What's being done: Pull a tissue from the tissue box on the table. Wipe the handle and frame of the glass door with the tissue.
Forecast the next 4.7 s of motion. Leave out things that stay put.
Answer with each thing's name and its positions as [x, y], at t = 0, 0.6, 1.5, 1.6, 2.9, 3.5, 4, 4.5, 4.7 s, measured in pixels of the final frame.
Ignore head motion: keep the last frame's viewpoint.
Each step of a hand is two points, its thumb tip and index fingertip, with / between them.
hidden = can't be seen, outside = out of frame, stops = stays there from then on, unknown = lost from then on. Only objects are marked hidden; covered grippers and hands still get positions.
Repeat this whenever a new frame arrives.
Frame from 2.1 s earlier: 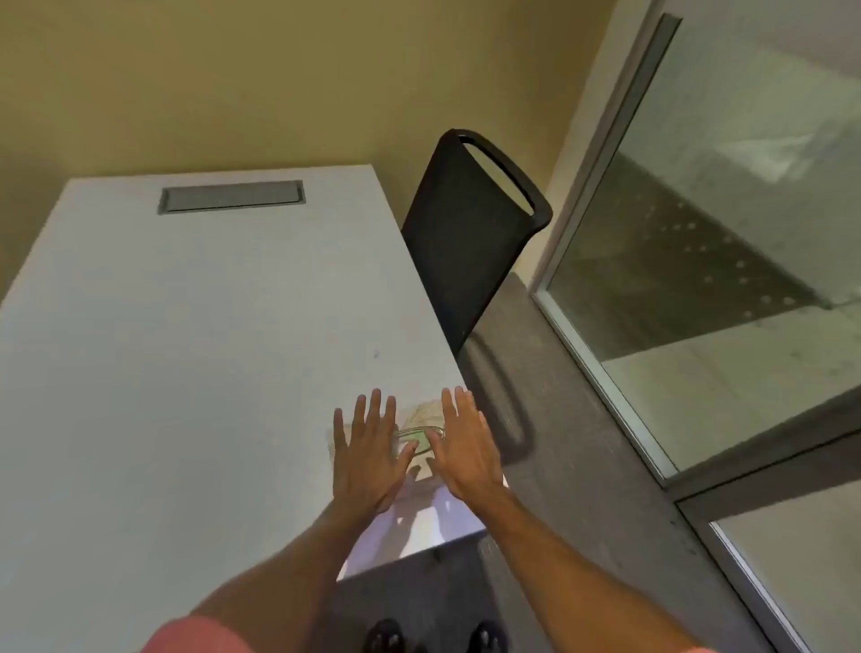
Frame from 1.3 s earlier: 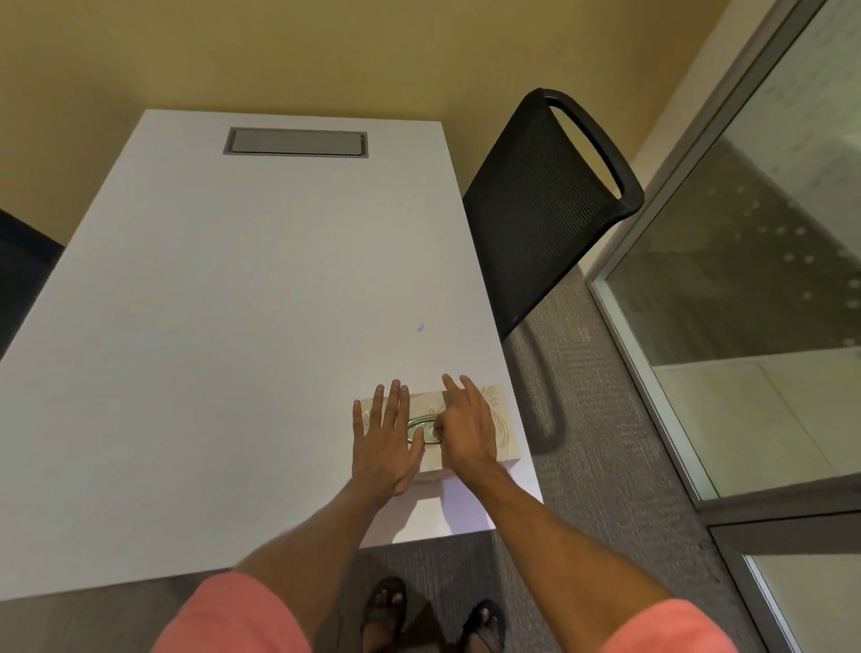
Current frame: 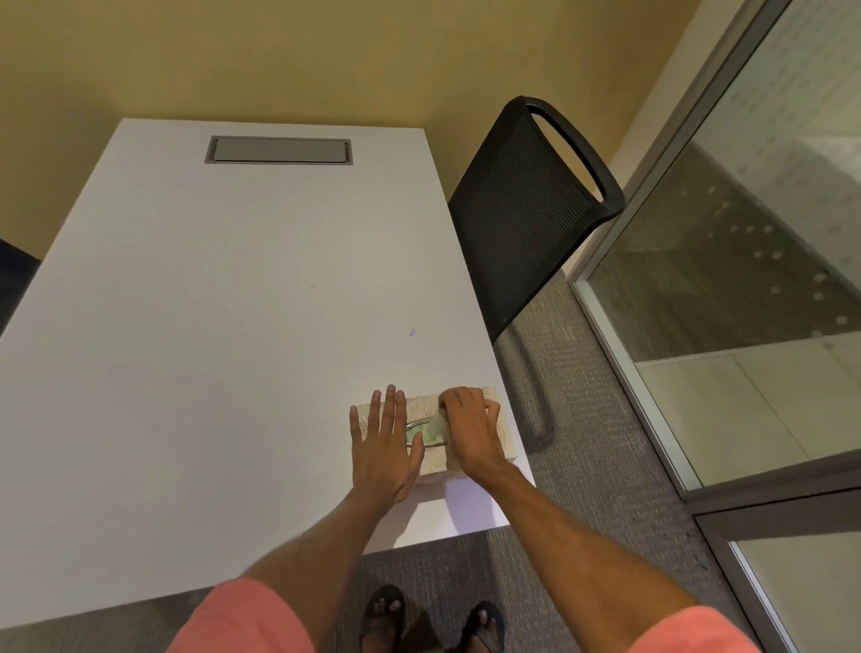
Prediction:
white paper tissue: [435, 427] [475, 390] outside outside outside outside outside outside outside
left hand: [418, 439]/[395, 403] [440, 403]/[426, 377] [841, 493]/[846, 415] outside outside outside outside outside outside
right hand: [446, 415]/[439, 410] [511, 361]/[505, 361] outside outside outside outside outside outside outside

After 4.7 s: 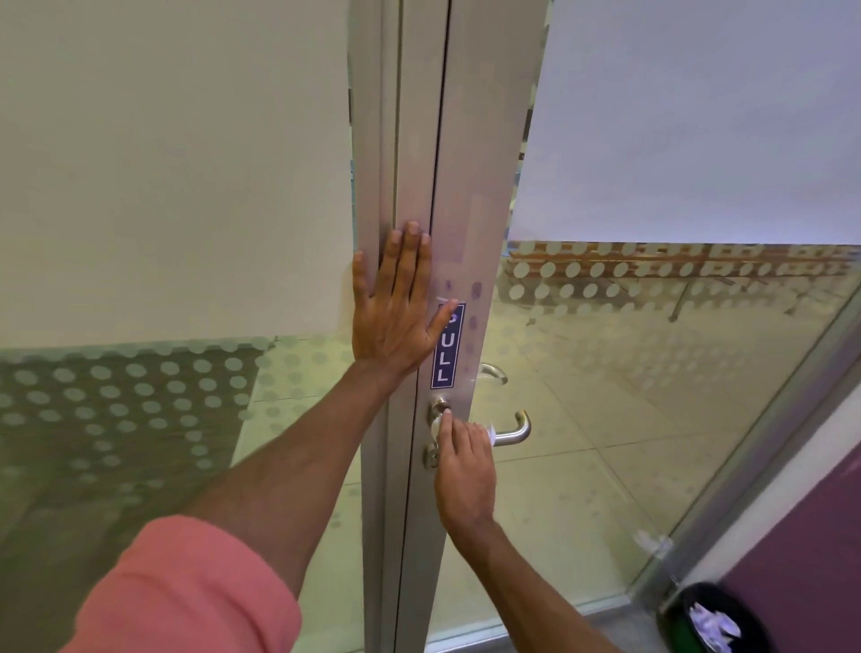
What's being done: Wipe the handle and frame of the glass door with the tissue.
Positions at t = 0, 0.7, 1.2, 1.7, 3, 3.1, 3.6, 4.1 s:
white paper tissue: [487, 435] [483, 441] [488, 442] [443, 424] [540, 436] [535, 447] [502, 435] [455, 439]
right hand: [433, 482]/[449, 423] [496, 432]/[495, 436] [498, 429]/[499, 437] [441, 436]/[448, 444] [549, 436]/[537, 423] [544, 442]/[535, 429] [520, 438]/[506, 420] [469, 444]/[462, 426]

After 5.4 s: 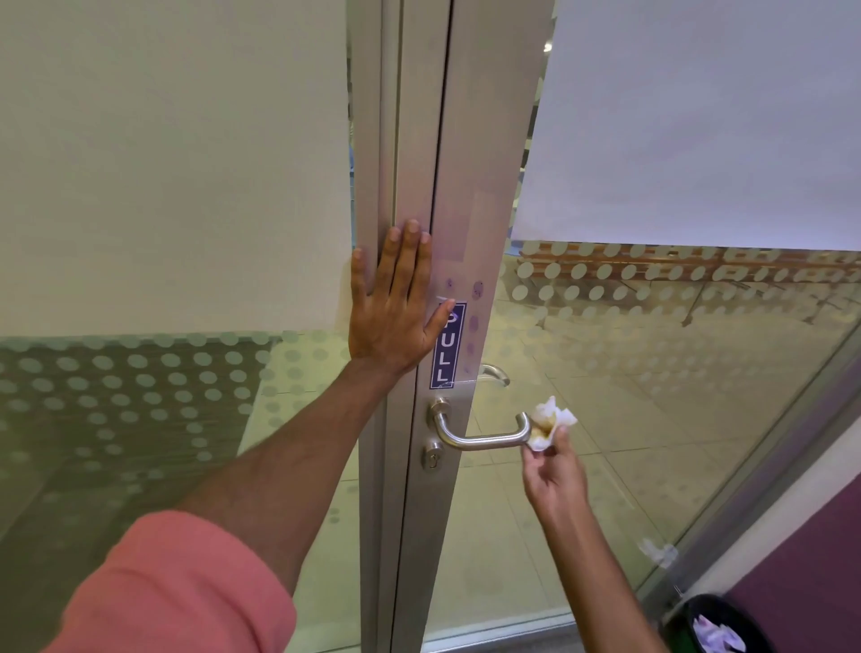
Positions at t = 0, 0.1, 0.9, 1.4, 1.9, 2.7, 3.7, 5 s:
white paper tissue: [549, 423] [557, 417] [426, 406] [430, 408] [433, 406] [431, 418] [431, 427] [448, 552]
left hand: [454, 293]/[417, 229] [454, 293]/[418, 229] [455, 293]/[421, 231] [454, 293]/[417, 228] [454, 293]/[418, 229] [454, 294]/[419, 229] [454, 295]/[421, 230] [434, 568]/[446, 577]
right hand: [554, 425]/[540, 412] [564, 417]/[550, 403] [420, 411]/[417, 399] [435, 441]/[430, 401] [428, 444]/[423, 396] [437, 453]/[433, 407] [441, 457]/[431, 416] [448, 578]/[466, 540]

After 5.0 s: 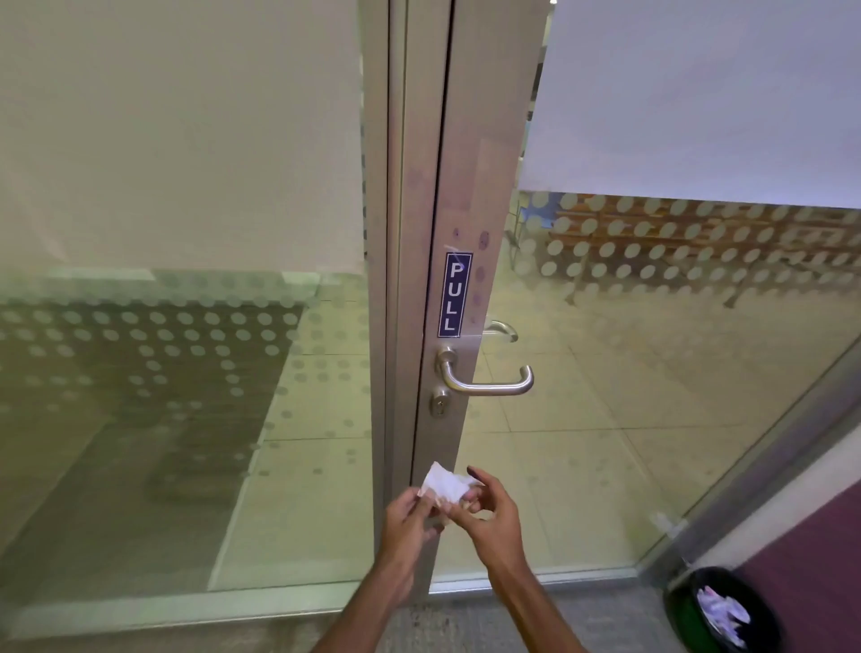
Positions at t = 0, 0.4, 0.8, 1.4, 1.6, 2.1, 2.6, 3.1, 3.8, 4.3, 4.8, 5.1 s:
white paper tissue: [447, 485] [438, 515] [440, 507] [452, 395] [496, 310] [475, 237] [472, 248] [482, 234] [475, 280] [487, 248] [486, 249] [481, 319]
left hand: [433, 497]/[444, 506] [422, 495]/[435, 497] [438, 496]/[437, 486] [423, 359]/[404, 328] [431, 253]/[409, 197] [447, 206]/[427, 143] stops
right hand: [445, 505]/[464, 475] [451, 507]/[458, 503] [450, 488]/[431, 491] [457, 389]/[444, 374] [503, 307]/[507, 284] [480, 284]/[490, 218] [452, 287]/[453, 234] [480, 269]/[482, 214] [489, 308]/[461, 266] [469, 290]/[471, 244] [465, 284]/[472, 234] [477, 347]/[459, 311]

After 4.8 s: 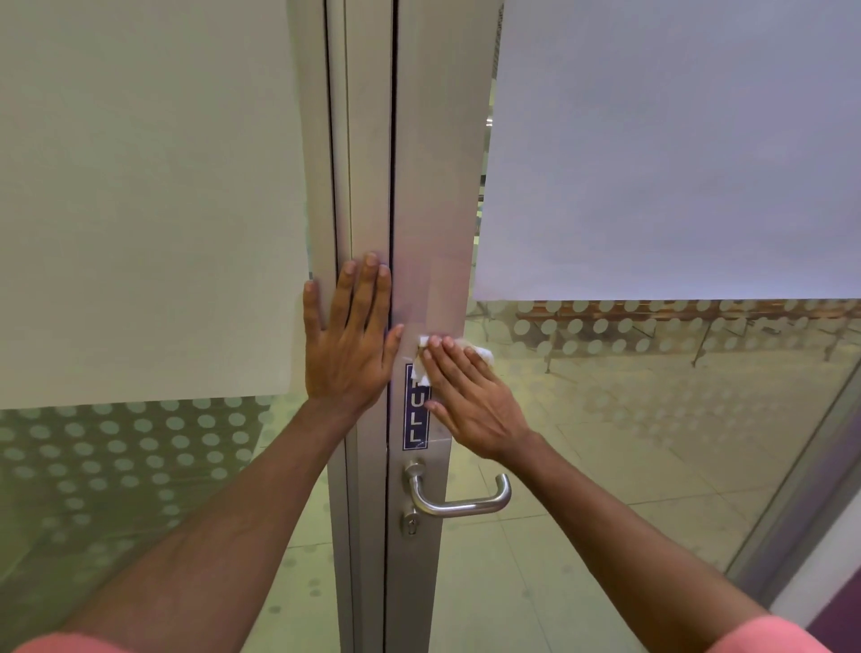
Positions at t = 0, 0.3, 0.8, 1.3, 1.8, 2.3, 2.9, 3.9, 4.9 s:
white paper tissue: [447, 357] [449, 426] [445, 414] [434, 349] [427, 345] [431, 336] [428, 348] [423, 394] [435, 378]
right hand: [428, 393]/[430, 342] [446, 458]/[424, 419] [445, 445]/[423, 407] [411, 390]/[421, 340] [400, 380]/[405, 332] [409, 378]/[407, 326] [414, 385]/[402, 340] [424, 432]/[395, 399] [448, 394]/[416, 360]

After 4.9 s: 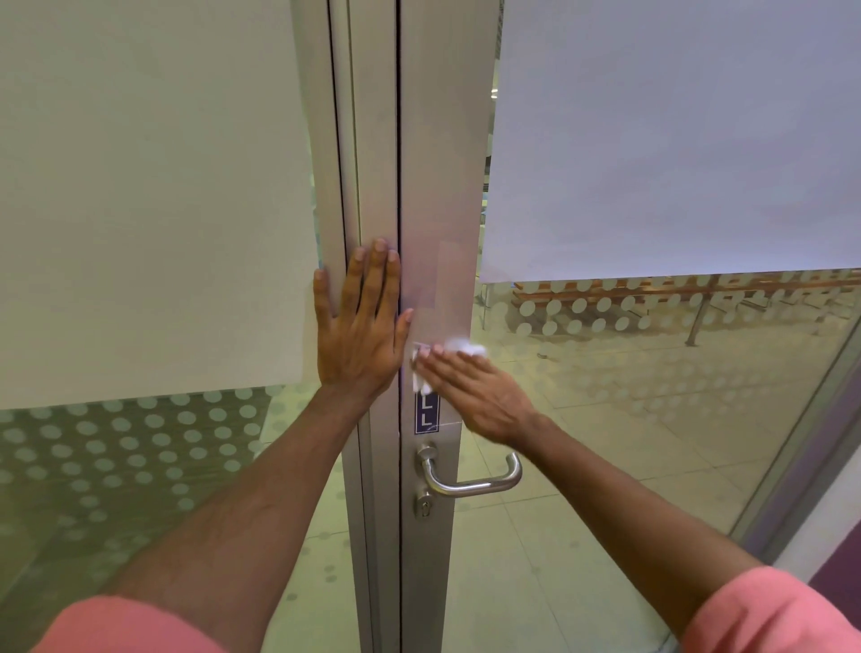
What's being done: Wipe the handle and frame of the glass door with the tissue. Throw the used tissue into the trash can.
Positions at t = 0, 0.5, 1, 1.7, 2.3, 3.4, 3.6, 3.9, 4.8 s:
white paper tissue: [444, 361] [460, 404] [449, 308] [442, 395] [441, 489] outside outside outside outside
left hand: [408, 307]/[387, 252] [407, 304]/[387, 249] [409, 304]/[384, 249] [412, 306]/[390, 250] [390, 467]/[356, 432] outside outside outside outside/[856, 612]
right hand: [457, 376]/[425, 344] [486, 419]/[434, 399] [457, 337]/[438, 287] [456, 429]/[412, 401] [470, 525]/[444, 468] outside outside outside outside

